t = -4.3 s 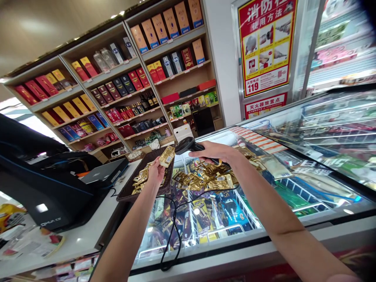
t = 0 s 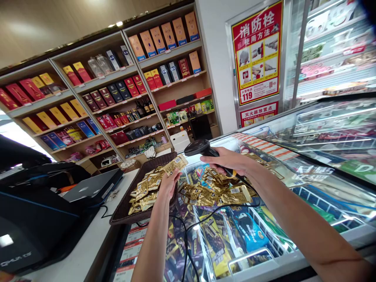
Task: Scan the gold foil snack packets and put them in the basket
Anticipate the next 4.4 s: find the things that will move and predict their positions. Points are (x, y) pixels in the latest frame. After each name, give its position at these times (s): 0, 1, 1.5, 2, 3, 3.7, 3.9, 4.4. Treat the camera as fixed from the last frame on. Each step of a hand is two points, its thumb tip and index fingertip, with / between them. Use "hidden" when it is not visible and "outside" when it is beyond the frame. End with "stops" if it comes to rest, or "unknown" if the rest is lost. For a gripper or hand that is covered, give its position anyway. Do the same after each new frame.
black handheld barcode scanner: (201, 149) (200, 151) (200, 150) (203, 149) (204, 149) (202, 148) (200, 151) (198, 161)
gold foil snack packet: (175, 165) (174, 165) (166, 166) hidden hidden hidden hidden hidden
gold foil snack packet: hidden hidden hidden hidden (192, 201) (193, 181) (174, 168) (174, 166)
left hand: (180, 169)/(177, 171) (180, 169)/(177, 170) (167, 169)/(167, 168) (176, 166)/(176, 159) (187, 193)/(196, 184) (187, 178)/(185, 181) (171, 168)/(170, 173) (171, 170)/(171, 169)
right hand: (200, 161)/(214, 166) (199, 163)/(211, 167) (200, 162)/(213, 167) (203, 162)/(215, 164) (203, 163)/(215, 163) (202, 161)/(215, 163) (201, 164)/(212, 165) (201, 177)/(205, 173)

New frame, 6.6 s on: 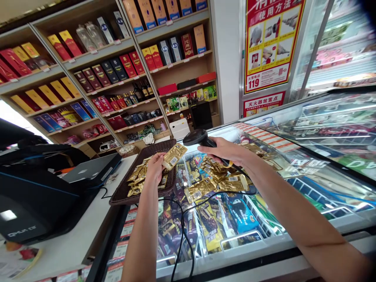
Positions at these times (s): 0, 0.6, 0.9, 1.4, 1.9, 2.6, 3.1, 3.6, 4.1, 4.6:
black handheld barcode scanner: (199, 139) (193, 149) (193, 149) (192, 150) (198, 161) (213, 162) (201, 147) (195, 149) (194, 151) (221, 128)
gold foil snack packet: (175, 156) (169, 152) (170, 152) (170, 152) (162, 163) hidden hidden hidden hidden hidden
gold foil snack packet: hidden hidden hidden hidden hidden (199, 189) (171, 157) (171, 156) (170, 156) (156, 164)
left hand: (166, 154)/(167, 155) (161, 153)/(160, 152) (161, 153)/(160, 151) (161, 153)/(160, 151) (165, 163)/(164, 160) (194, 192)/(192, 187) (167, 159)/(164, 163) (169, 158)/(165, 162) (168, 158)/(165, 161) (158, 162)/(155, 160)
right hand: (198, 150)/(208, 153) (194, 162)/(201, 161) (194, 164)/(200, 161) (194, 165)/(199, 161) (206, 175)/(210, 170) (228, 176)/(223, 169) (208, 162)/(209, 159) (199, 163)/(204, 161) (199, 167)/(203, 163) (219, 141)/(227, 140)

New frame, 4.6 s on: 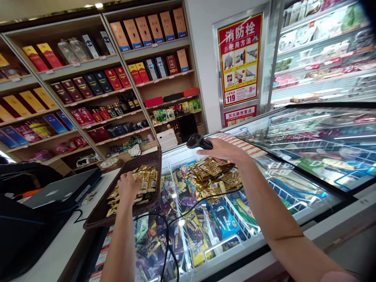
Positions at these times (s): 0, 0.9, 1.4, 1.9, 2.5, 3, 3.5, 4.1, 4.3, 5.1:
black handheld barcode scanner: (199, 142) (199, 140) (180, 153) (176, 159) (175, 160) (180, 159) (208, 152) (207, 150) (202, 152) (183, 152)
gold foil snack packet: hidden (195, 164) (156, 163) (156, 162) (156, 162) (151, 164) hidden hidden hidden hidden
gold foil snack packet: hidden hidden hidden hidden hidden hidden hidden (198, 168) (185, 167) (158, 164)
left hand: (142, 176)/(138, 175) (191, 160)/(188, 159) (154, 166)/(151, 165) (152, 165)/(150, 164) (152, 165)/(151, 164) (147, 167)/(145, 166) (162, 160)/(158, 156) (198, 160)/(194, 161) (180, 158)/(179, 160) (150, 165)/(150, 163)
right hand: (197, 154)/(205, 152) (197, 152)/(202, 149) (181, 165)/(189, 165) (178, 173)/(183, 171) (177, 175)/(182, 171) (182, 173)/(188, 170) (209, 162)/(217, 160) (208, 163)/(214, 156) (204, 166)/(208, 158) (184, 164)/(194, 164)

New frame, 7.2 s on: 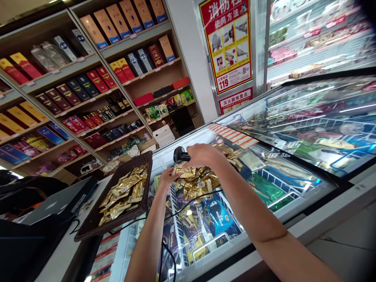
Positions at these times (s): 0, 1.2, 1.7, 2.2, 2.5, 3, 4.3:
black handheld barcode scanner: (182, 155) (155, 161) (154, 162) (156, 161) (167, 153) (174, 148) (158, 153)
gold foil snack packet: (184, 173) (145, 162) (145, 162) (134, 169) (113, 195) hidden hidden
gold foil snack packet: hidden hidden hidden hidden hidden (188, 174) (148, 166)
left hand: (182, 173)/(177, 171) (140, 170)/(138, 173) (142, 170)/(139, 172) (132, 173)/(130, 176) (116, 182)/(108, 184) (192, 177)/(185, 172) (146, 168)/(145, 168)
right hand: (184, 170)/(189, 158) (156, 177)/(167, 172) (155, 179)/(166, 172) (155, 175)/(167, 172) (166, 167)/(179, 163) (174, 163)/(183, 156) (157, 167)/(169, 165)

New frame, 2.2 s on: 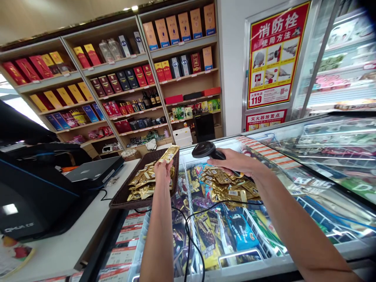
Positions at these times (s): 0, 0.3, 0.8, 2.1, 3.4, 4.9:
black handheld barcode scanner: (207, 150) (217, 146) (224, 143) (213, 143) (210, 148) (224, 147)
gold foil snack packet: (169, 155) (146, 173) hidden hidden hidden hidden
gold foil snack packet: hidden hidden (218, 175) (185, 156) (175, 153) hidden
left hand: (166, 159)/(164, 160) (151, 163)/(143, 163) (223, 178)/(215, 172) (185, 157)/(181, 157) (170, 156)/(168, 157) (202, 168)/(199, 171)
right hand: (208, 163)/(213, 164) (217, 159)/(225, 159) (224, 157)/(229, 154) (213, 155)/(218, 158) (211, 161)/(216, 161) (222, 159)/(228, 156)

